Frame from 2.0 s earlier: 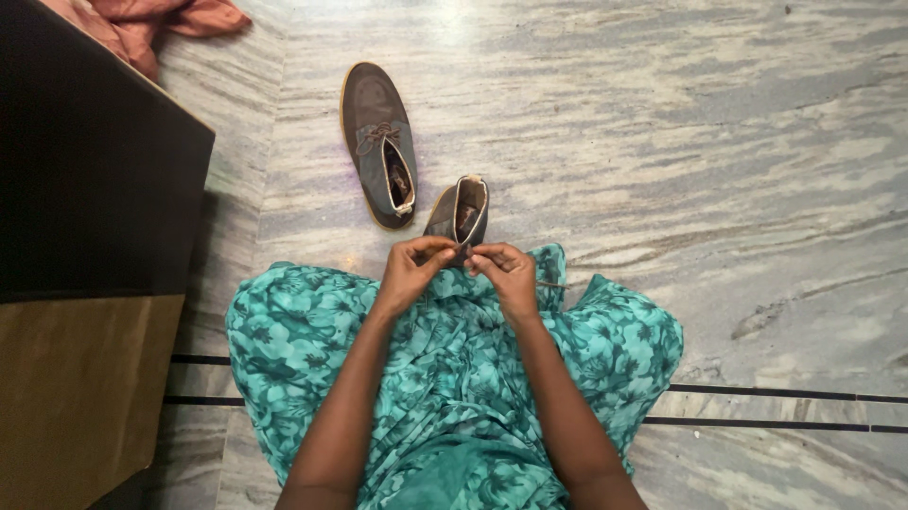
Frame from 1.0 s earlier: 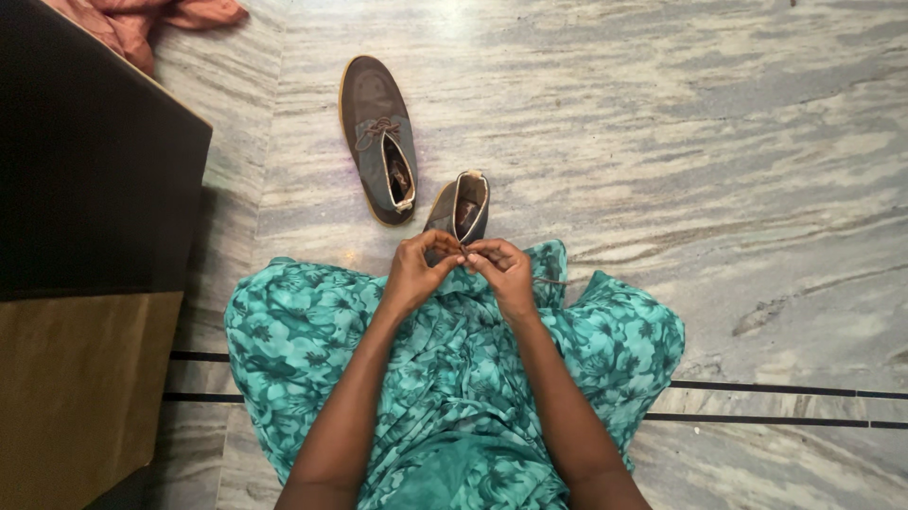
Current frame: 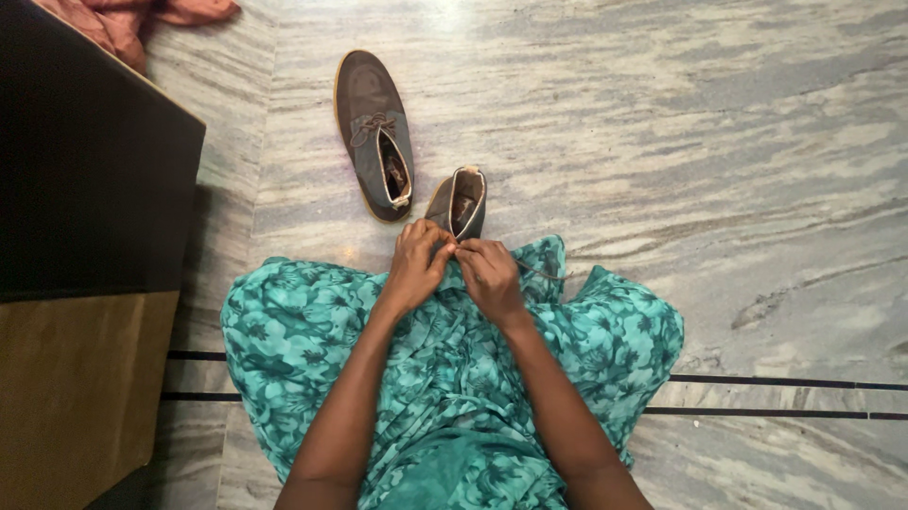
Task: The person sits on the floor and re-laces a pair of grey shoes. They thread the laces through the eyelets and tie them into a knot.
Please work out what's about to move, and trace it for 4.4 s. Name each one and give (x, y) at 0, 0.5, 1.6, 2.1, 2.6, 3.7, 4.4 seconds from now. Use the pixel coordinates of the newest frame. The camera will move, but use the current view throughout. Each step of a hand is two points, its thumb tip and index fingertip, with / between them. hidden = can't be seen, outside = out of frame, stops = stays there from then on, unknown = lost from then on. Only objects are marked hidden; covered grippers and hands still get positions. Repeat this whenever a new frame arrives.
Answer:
left hand: (452, 246)/(450, 242) (453, 241)/(447, 242) (433, 234)/(437, 236) (419, 223)/(428, 226) (424, 221)/(425, 224) (340, 210)/(336, 201) (376, 218)/(380, 213)
right hand: (461, 258)/(460, 251) (461, 254)/(465, 253) (467, 251)/(475, 248) (475, 254)/(483, 253) (474, 254)/(478, 253) (538, 234)/(540, 232) (566, 231)/(566, 222)

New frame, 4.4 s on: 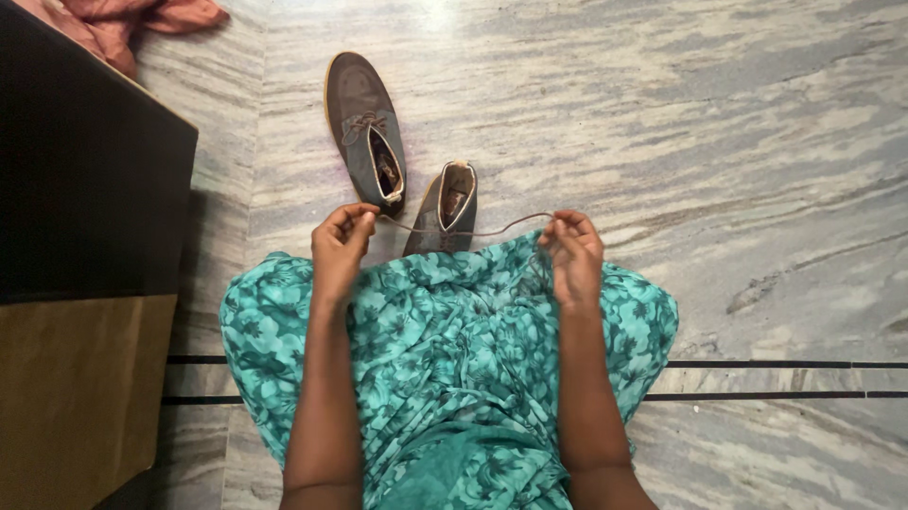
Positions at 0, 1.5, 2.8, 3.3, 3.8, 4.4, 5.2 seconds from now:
brown shoelace: (448, 234) (454, 226) (451, 233) (461, 239) (468, 254) (446, 282) (454, 265)
left hand: (371, 215)/(374, 211) (442, 240)/(449, 214) (430, 233)/(423, 232) (384, 287)/(391, 282) (429, 318)/(433, 310) (448, 265)/(465, 267) (450, 259)/(460, 244)
right hand: (560, 224)/(560, 215) (459, 240)/(460, 208) (469, 238)/(476, 237) (570, 306)/(565, 305) (464, 307)/(455, 274) (458, 319)/(443, 312) (455, 304)/(444, 295)

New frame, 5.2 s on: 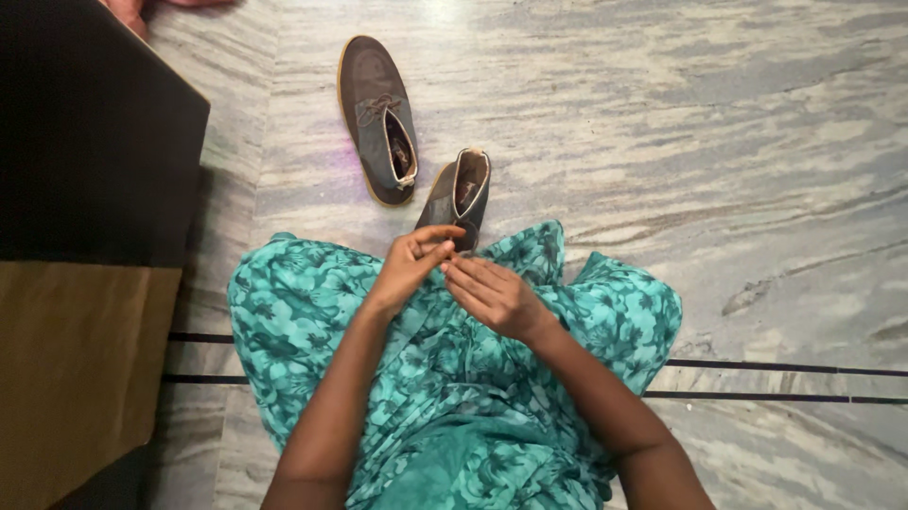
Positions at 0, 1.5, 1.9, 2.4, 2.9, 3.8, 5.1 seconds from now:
brown shoelace: (455, 252) (465, 235) (474, 234) (478, 236) (480, 239) (465, 236) (466, 232)
right hand: (456, 289)/(446, 279) (473, 241)/(468, 238) (495, 240)/(479, 230) (501, 238)/(486, 231) (497, 250)/(498, 253) (470, 245)/(467, 237) (472, 238)/(474, 231)

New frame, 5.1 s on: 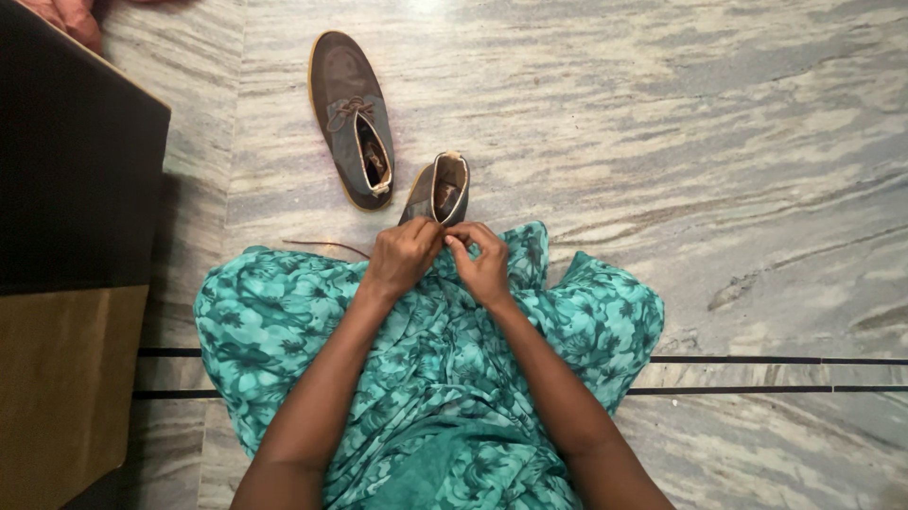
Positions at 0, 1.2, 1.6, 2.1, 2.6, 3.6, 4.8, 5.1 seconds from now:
right hand: (450, 237)/(451, 231) (452, 241)/(450, 240) (459, 237)/(458, 236) (453, 231)/(457, 226) (457, 232)/(460, 225) (447, 247)/(455, 244) (455, 252)/(462, 247) (453, 246)/(454, 240)

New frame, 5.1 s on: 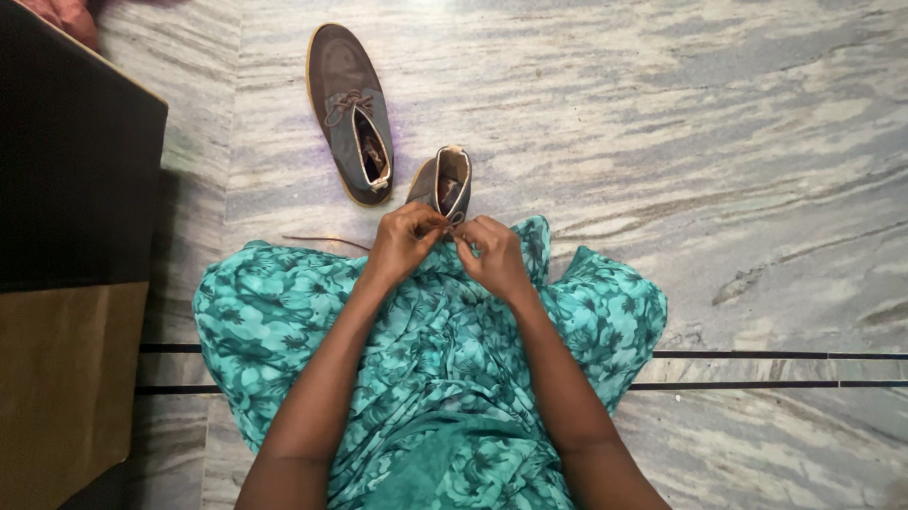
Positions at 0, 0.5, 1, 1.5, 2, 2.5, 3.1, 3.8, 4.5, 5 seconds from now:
brown shoelace: (451, 227) (446, 224) (451, 227) (455, 225) (450, 227) (451, 226) (450, 224) (445, 224) (421, 223) (411, 225)
left hand: (441, 231)/(445, 220) (440, 231)/(444, 224) (439, 231)/(445, 224) (439, 231)/(444, 225) (438, 230)/(443, 223) (438, 231)/(442, 221) (436, 229)/(443, 220) (441, 227)/(442, 216) (385, 230)/(381, 222) (394, 233)/(390, 223)
right hand: (457, 239)/(458, 232) (454, 228)/(452, 218) (458, 229)/(457, 224) (466, 224)/(471, 220) (444, 243)/(448, 235) (444, 243)/(449, 233) (445, 244)/(460, 221) (445, 233)/(452, 222) (430, 240)/(448, 221) (416, 223)/(438, 213)

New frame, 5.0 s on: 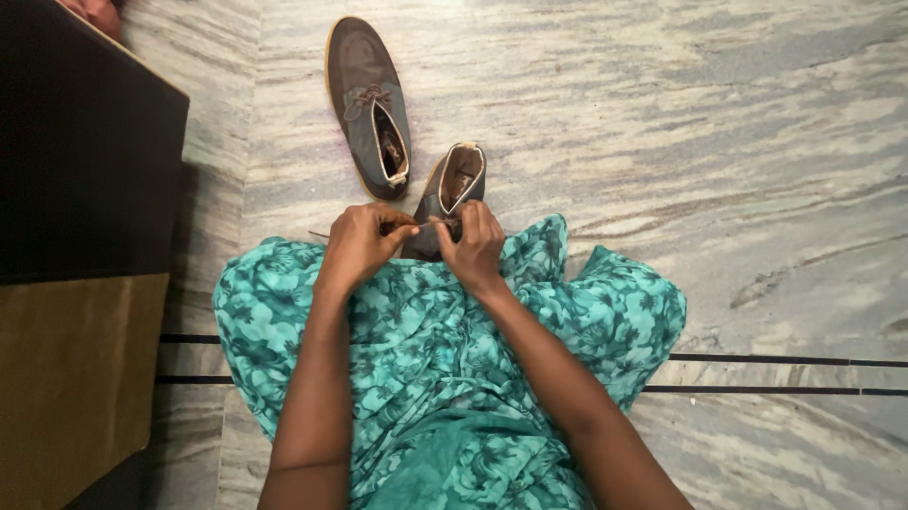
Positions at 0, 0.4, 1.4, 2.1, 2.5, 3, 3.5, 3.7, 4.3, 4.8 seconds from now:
brown shoelace: (430, 222) (429, 218) (450, 217) (438, 222) (450, 225) stops
left hand: (413, 230)/(410, 221) (378, 215)/(371, 209) (439, 216)/(424, 207) (402, 243)/(398, 238) (452, 236)/(445, 229) (445, 226)/(444, 217) stops
right hand: (435, 221)/(457, 211) (455, 228)/(459, 215) (458, 224)/(462, 213) (457, 224)/(459, 214) (457, 224)/(457, 214) (455, 221)/(456, 212) (454, 223)/(456, 212) stops

